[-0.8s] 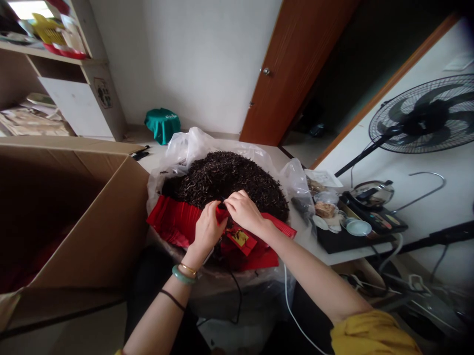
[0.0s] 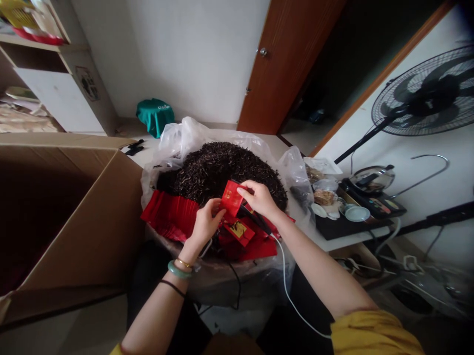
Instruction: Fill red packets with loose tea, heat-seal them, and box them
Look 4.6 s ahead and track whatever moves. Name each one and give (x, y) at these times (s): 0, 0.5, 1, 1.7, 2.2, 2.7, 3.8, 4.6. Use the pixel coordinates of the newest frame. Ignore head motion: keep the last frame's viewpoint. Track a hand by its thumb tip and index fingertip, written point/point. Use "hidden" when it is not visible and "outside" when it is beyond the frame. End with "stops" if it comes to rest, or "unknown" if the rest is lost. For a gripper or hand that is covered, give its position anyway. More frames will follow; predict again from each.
red foil tea packet: (232, 198) (229, 213) (223, 216) (224, 219) (229, 228) (225, 221) (226, 222) (229, 228)
black handheld heat sealer with white cord: (256, 219) (256, 219) (256, 219) (256, 219) (256, 219) (256, 219) (252, 206) (253, 206)
left hand: (224, 210)/(222, 202) (227, 207)/(224, 200) (223, 204)/(217, 203) (224, 204)/(220, 204) (229, 209)/(225, 210) (237, 216)/(235, 213) (238, 218)/(236, 213) (241, 225)/(241, 224)
right hand: (238, 189)/(236, 192) (236, 200)/(235, 204) (227, 206)/(227, 208) (230, 208)/(230, 210) (229, 209)/(230, 212) (242, 197)/(236, 199) (246, 207)/(251, 202) (247, 217)/(238, 198)

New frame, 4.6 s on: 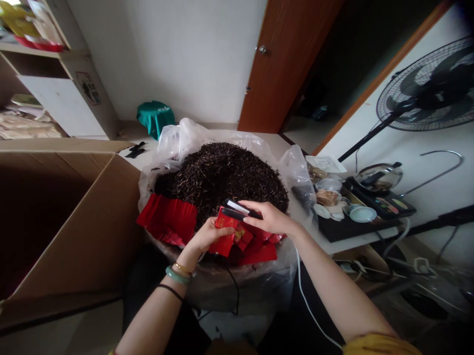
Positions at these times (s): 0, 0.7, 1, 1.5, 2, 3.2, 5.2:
red foil packet with gold label: (242, 237) (242, 237) (242, 237) (242, 237) (242, 237) (242, 237) (233, 235)
left hand: (237, 229)/(238, 228) (238, 230)/(238, 230) (238, 229)/(238, 228) (237, 229)/(237, 228) (238, 229)/(238, 230) (241, 227)/(241, 227) (152, 204)/(147, 203)
right hand: (243, 221)/(235, 201) (240, 219)/(232, 208) (239, 217)/(233, 208) (239, 223)/(233, 210) (239, 222)/(233, 211) (248, 219)/(245, 206) (234, 242)/(232, 221)

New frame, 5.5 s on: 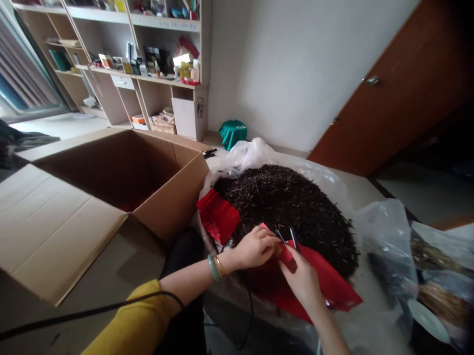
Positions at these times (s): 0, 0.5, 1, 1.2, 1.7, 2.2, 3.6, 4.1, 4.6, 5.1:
red foil packet with gold label: (277, 247) (276, 241) (265, 238) (270, 255) (267, 258) (267, 256) (276, 255) stops
left hand: (274, 251)/(282, 244) (263, 232)/(266, 222) (270, 236)/(271, 241) (277, 250)/(273, 258) (278, 247)/(277, 253) (277, 245)/(277, 252) (277, 252)/(269, 256) (275, 249)/(271, 254) stops
right hand: (282, 257)/(280, 246) (288, 252)/(283, 245) (266, 261)/(264, 241) (279, 251)/(290, 233) (281, 250)/(290, 235) (283, 253)/(281, 240) (282, 258)/(281, 265) (284, 257)/(283, 265) (280, 260)/(274, 262) (275, 263)/(265, 257)

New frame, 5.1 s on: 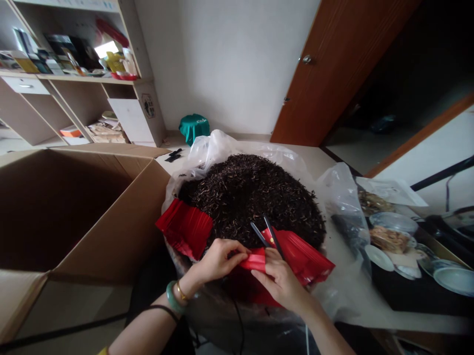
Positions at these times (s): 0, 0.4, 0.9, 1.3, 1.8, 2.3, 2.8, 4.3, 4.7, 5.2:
red foil packet with gold label: (254, 260) (251, 260) (255, 252) (256, 255) (250, 249) (234, 235) (231, 230) stops
left hand: (247, 255)/(248, 257) (244, 249)/(246, 252) (248, 258)/(255, 238) (251, 262)/(258, 243) (246, 254)/(252, 239) (237, 240)/(235, 224) (235, 235)/(231, 219) (236, 234)/(230, 216) stops
right hand: (251, 269)/(241, 265) (251, 266)/(241, 265) (263, 254)/(247, 252) (259, 259)/(244, 258) (262, 246)/(240, 253) (259, 198)/(264, 189) (238, 195)/(244, 176) (240, 221)/(233, 214) (235, 220)/(228, 211) (232, 215)/(223, 218)

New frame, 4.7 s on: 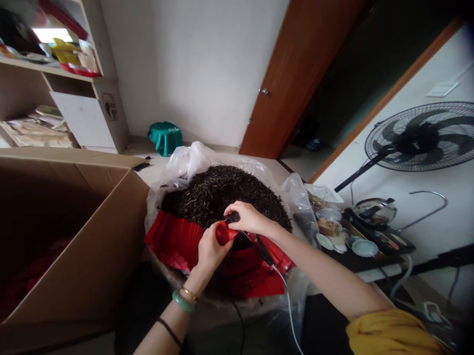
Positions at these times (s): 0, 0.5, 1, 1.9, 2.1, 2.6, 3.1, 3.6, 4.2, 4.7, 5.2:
right hand: (231, 225)/(224, 218) (230, 221)/(222, 224) (226, 210)/(221, 207) unknown

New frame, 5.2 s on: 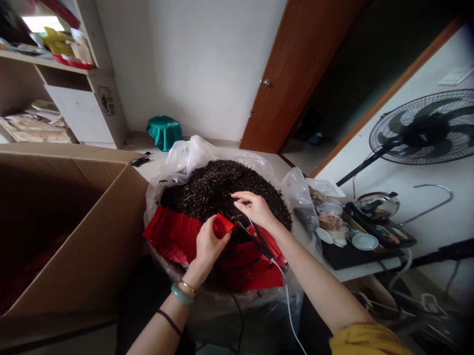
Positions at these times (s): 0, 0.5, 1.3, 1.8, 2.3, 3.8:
black handheld heat sealer with white cord: (258, 241) hidden hidden hidden hidden (251, 231)
right hand: (234, 204)/(229, 198) (231, 220)/(225, 221) (230, 224)/(226, 227) (225, 226)/(221, 223) (222, 227)/(224, 230) (252, 234)/(252, 224)

